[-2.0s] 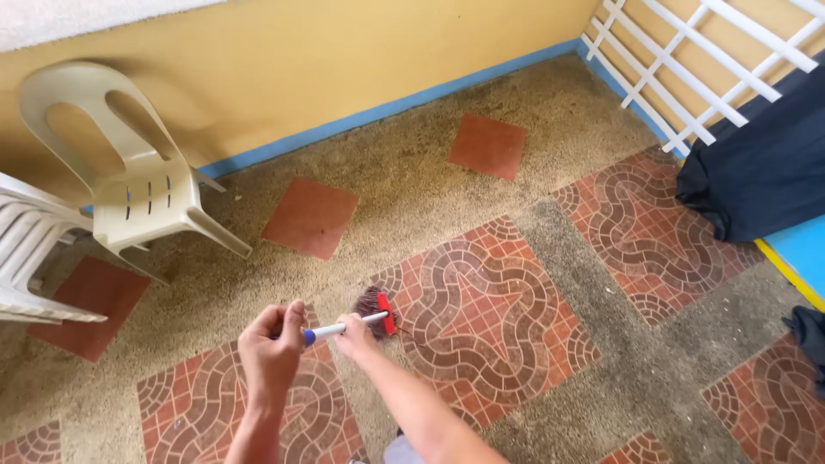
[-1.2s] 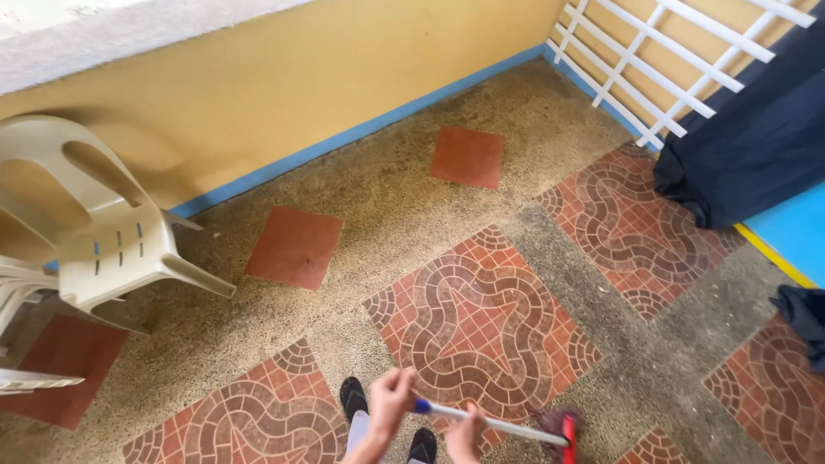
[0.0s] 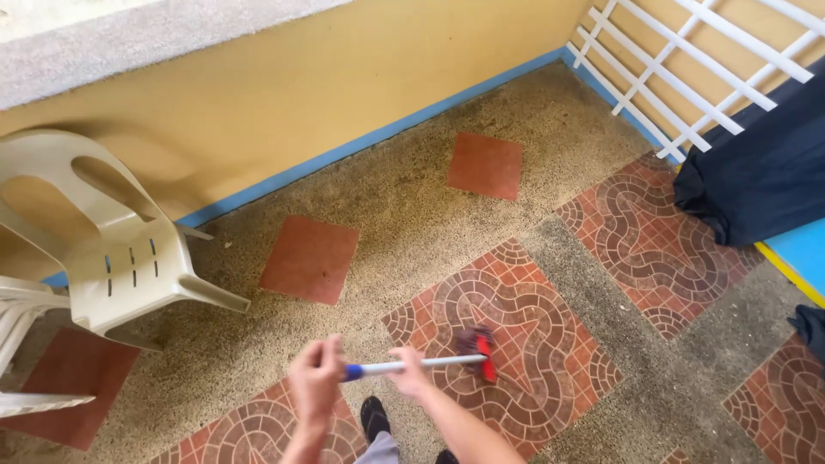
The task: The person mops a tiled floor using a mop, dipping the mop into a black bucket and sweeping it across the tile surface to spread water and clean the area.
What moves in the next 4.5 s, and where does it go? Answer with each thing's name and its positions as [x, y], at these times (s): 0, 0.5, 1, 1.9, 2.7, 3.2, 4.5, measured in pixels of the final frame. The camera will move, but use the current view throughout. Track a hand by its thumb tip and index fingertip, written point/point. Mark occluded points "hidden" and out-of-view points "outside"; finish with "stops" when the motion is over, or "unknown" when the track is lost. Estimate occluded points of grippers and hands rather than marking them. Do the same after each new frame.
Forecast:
string mop with red head and white-blue handle: [433, 362] [436, 337] [376, 341] [402, 299] [395, 288] [307, 292] [374, 237]
left hand: [336, 339]/[340, 359] [328, 336]/[333, 350] [251, 371]/[262, 381] [297, 345]/[308, 346] [317, 304]/[322, 312] [206, 344]/[187, 339] [292, 283]/[302, 279]
right hand: [384, 374]/[389, 355] [398, 359]/[405, 355] [346, 350]/[351, 349] [379, 329]/[378, 330] [379, 313]/[379, 307] [290, 324]/[286, 319] [360, 266]/[361, 270]

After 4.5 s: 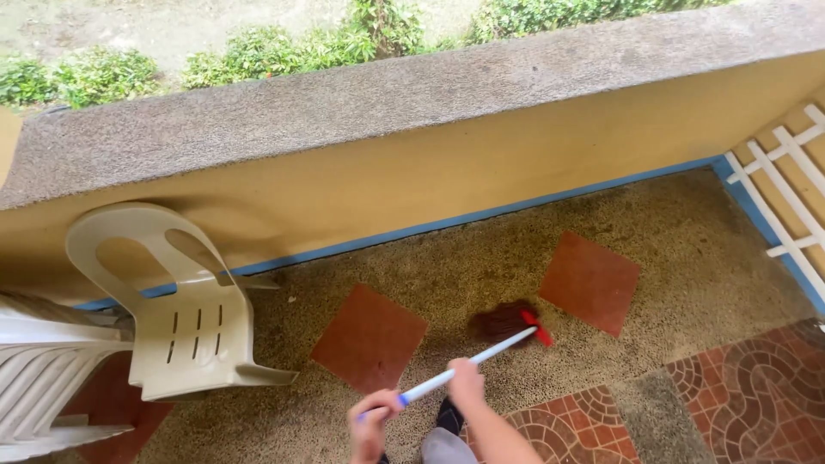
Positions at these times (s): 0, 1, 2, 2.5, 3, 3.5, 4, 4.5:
string mop with red head and white-blue handle: [480, 357] [568, 390] [423, 364] [481, 333] [373, 347] [445, 307] [387, 306] [444, 294]
left hand: [383, 411]/[395, 407] [465, 410]/[476, 412] [291, 409]/[306, 405] [388, 388]/[400, 384] unknown
right hand: [451, 372]/[450, 376] [519, 402]/[517, 396] [377, 388]/[371, 377] [445, 352]/[442, 348] [340, 378]/[338, 373] [414, 321]/[412, 320] [357, 323]/[356, 319] [417, 310]/[420, 299]

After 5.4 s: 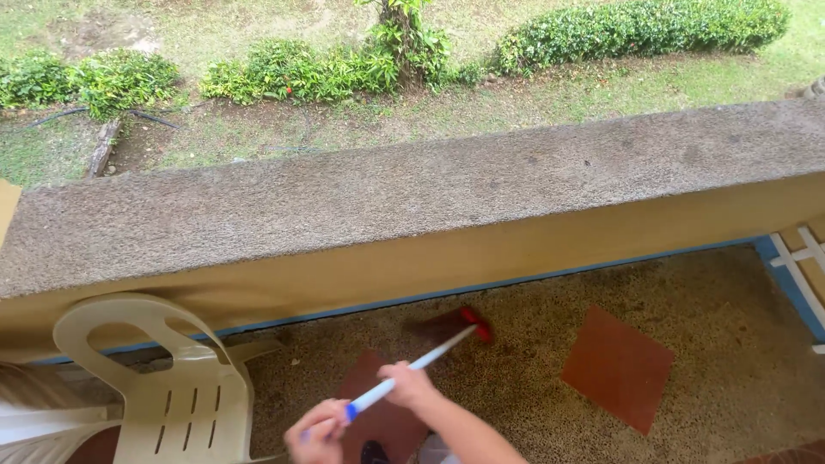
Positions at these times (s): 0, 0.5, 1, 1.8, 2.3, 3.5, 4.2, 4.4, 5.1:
string mop with red head and white-blue handle: [420, 362] [431, 355] [312, 378] [405, 357] [378, 380] outside outside outside [360, 433]
left hand: [333, 422]/[343, 415] [355, 420]/[365, 420] [224, 433]/[239, 428] [316, 404]/[331, 399] [260, 370]/[274, 373] outside outside outside [255, 408]/[271, 417]
right hand: [387, 388]/[382, 379] [398, 377]/[396, 379] [279, 422]/[273, 417] [364, 371]/[361, 368] [336, 371]/[338, 361] outside outside outside [329, 390]/[341, 376]

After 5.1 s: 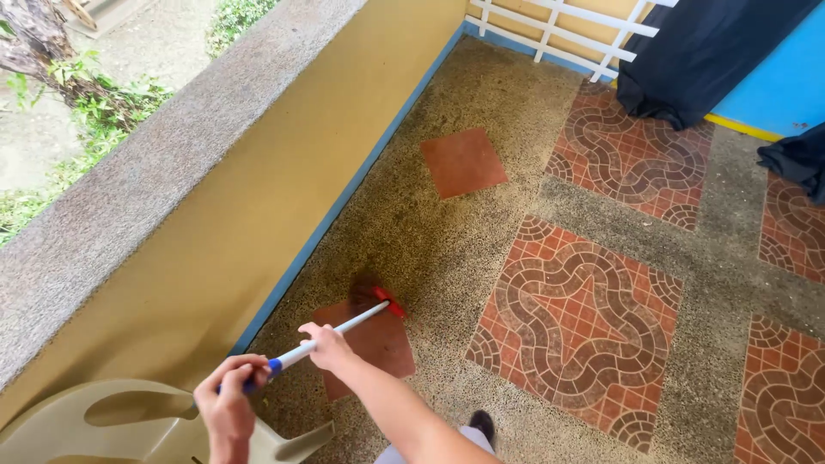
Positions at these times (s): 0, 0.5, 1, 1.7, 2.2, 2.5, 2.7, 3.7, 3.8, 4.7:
string mop with red head and white-blue handle: [343, 327] [508, 361] [529, 358] [633, 382] [492, 330] [558, 354] [626, 415] [528, 380] [592, 418] [612, 415]
left hand: [244, 367]/[263, 362] [422, 335]/[433, 338] [445, 337]/[456, 341] [553, 337]/[565, 346] [411, 324]/[425, 324] [480, 315]/[492, 322] [546, 354]/[556, 368] [427, 333]/[441, 342] [493, 359]/[506, 379] [510, 380]/[522, 384]
right hand: [303, 343]/[302, 329] [463, 360]/[462, 341] [476, 359]/[473, 346] [576, 371]/[586, 356] [448, 338]/[450, 325] [511, 348]/[510, 342] [565, 396]/[577, 386] [480, 371]/[479, 372] [543, 398]/[538, 394] [564, 407]/[562, 391]

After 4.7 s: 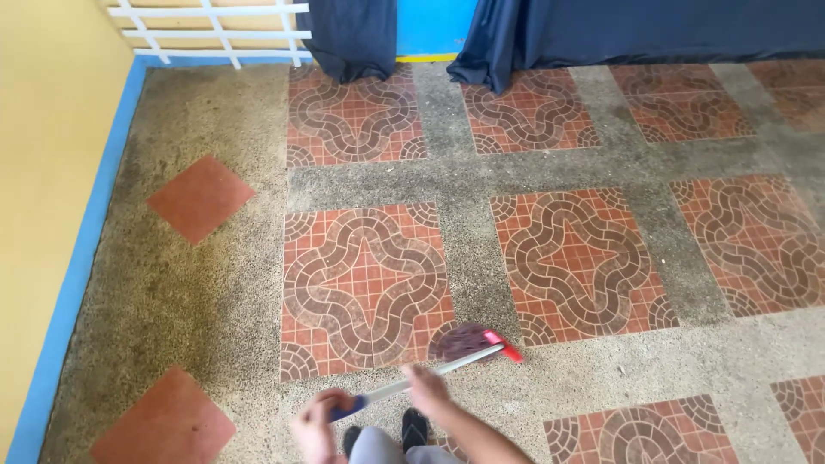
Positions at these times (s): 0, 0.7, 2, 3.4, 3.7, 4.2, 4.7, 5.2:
string mop with red head and white-blue handle: [440, 370] [395, 361] [469, 349] [519, 331] [581, 340] [469, 357] [581, 339] [487, 363]
left hand: [327, 399]/[342, 395] [282, 405]/[302, 395] [377, 363]/[394, 359] [451, 328]/[467, 330] [504, 362]/[515, 365] [405, 389]/[405, 386] [516, 366]/[528, 367] [416, 386]/[416, 393]
right hand: [409, 384]/[403, 371] [356, 385]/[352, 378] [416, 371]/[410, 366] [466, 345]/[462, 345] [518, 355]/[521, 360] [422, 387]/[422, 390] [523, 357]/[522, 362] [429, 387]/[422, 382]

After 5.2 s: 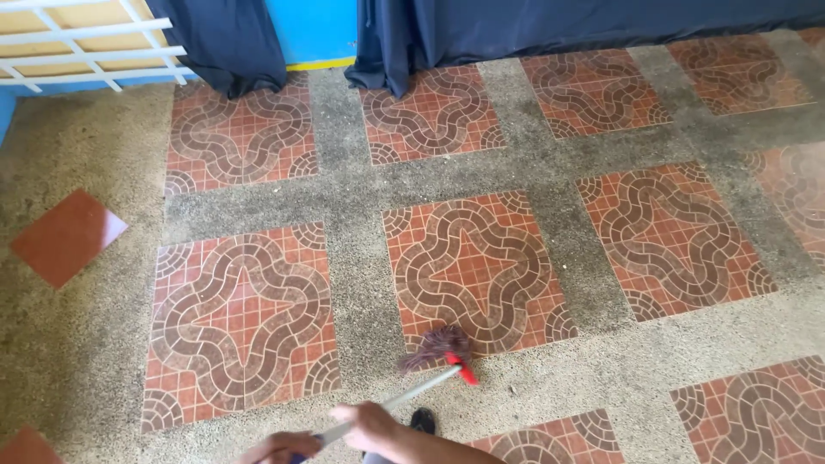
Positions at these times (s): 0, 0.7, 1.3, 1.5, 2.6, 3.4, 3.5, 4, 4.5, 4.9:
string mop with red head and white-blue handle: [397, 398] [400, 399] [462, 366] [506, 358] [465, 378] [445, 377] [456, 382] [570, 357] [547, 385] [592, 388]
left hand: [296, 439]/[300, 445] [300, 451]/[310, 454] [379, 392]/[394, 392] [450, 373]/[458, 380] [382, 430]/[375, 438] [331, 448]/[349, 448] [341, 452]/[361, 447] [501, 361]/[512, 371] [469, 423]/[476, 422] [517, 413]/[535, 416]
right hand: [343, 424]/[336, 420] [338, 420]/[331, 416] [406, 374]/[413, 380] [452, 359]/[453, 354] [416, 411]/[402, 405] [394, 406]/[385, 393] [411, 414]/[395, 401] [521, 366]/[510, 353] [493, 414]/[485, 409] [530, 403]/[520, 401]

